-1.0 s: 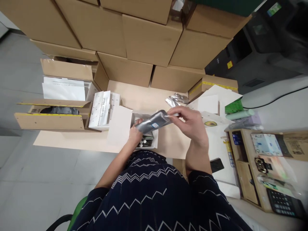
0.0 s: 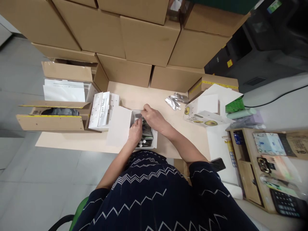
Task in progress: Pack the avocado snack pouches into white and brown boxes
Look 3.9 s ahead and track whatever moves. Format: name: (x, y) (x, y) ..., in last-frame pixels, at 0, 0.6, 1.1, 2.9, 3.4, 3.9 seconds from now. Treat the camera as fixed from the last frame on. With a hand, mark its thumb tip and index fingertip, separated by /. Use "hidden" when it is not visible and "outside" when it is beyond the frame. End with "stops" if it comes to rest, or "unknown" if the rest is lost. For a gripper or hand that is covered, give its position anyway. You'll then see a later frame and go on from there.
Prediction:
silver snack pouch: (172, 103) (172, 103) (171, 104) (139, 119) hidden hidden
right hand: (145, 114)/(143, 117) (159, 107)/(156, 107) (177, 113)/(177, 110) (141, 116)/(141, 117) (170, 97)/(170, 100) (172, 100)/(171, 98)

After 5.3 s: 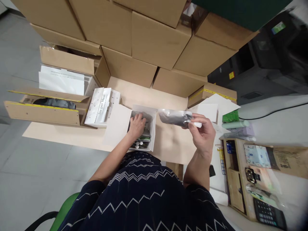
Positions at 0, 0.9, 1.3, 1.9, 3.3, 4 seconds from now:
silver snack pouch: (177, 117) (143, 118) hidden hidden hidden hidden
white avocado-print box: (141, 130) (141, 130) (141, 130) (143, 132) (160, 127) (159, 122)
left hand: (144, 124)/(145, 121) (140, 125)/(144, 123) (144, 143)/(145, 141) (151, 146)/(153, 145) (158, 134)/(156, 120) (147, 126)/(145, 113)
right hand: (189, 125)/(189, 121) (147, 119)/(145, 117) (144, 119)/(144, 121) (166, 118)/(160, 117) (162, 150)/(163, 133) (171, 131)/(174, 118)

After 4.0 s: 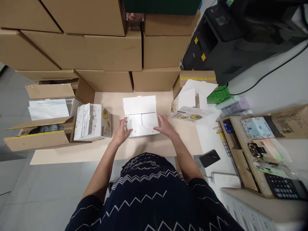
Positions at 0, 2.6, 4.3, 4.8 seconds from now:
white avocado-print box: (142, 122) (142, 124) (140, 106) (141, 92)
left hand: (131, 129)/(127, 117) (136, 134)/(133, 123) (125, 110)/(134, 112) (117, 95)/(132, 101)
right hand: (155, 128)/(156, 115) (188, 114)/(190, 107) unknown

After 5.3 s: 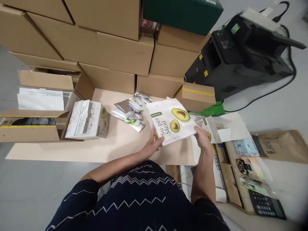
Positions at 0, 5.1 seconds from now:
white avocado-print box: (171, 121) (161, 113)
brown cardboard box with holes and yellow tape: (33, 127) (85, 111)
left hand: (163, 137)/(154, 125) (35, 136)/(53, 115)
right hand: (195, 126)/(190, 122) (122, 118)/(120, 118)

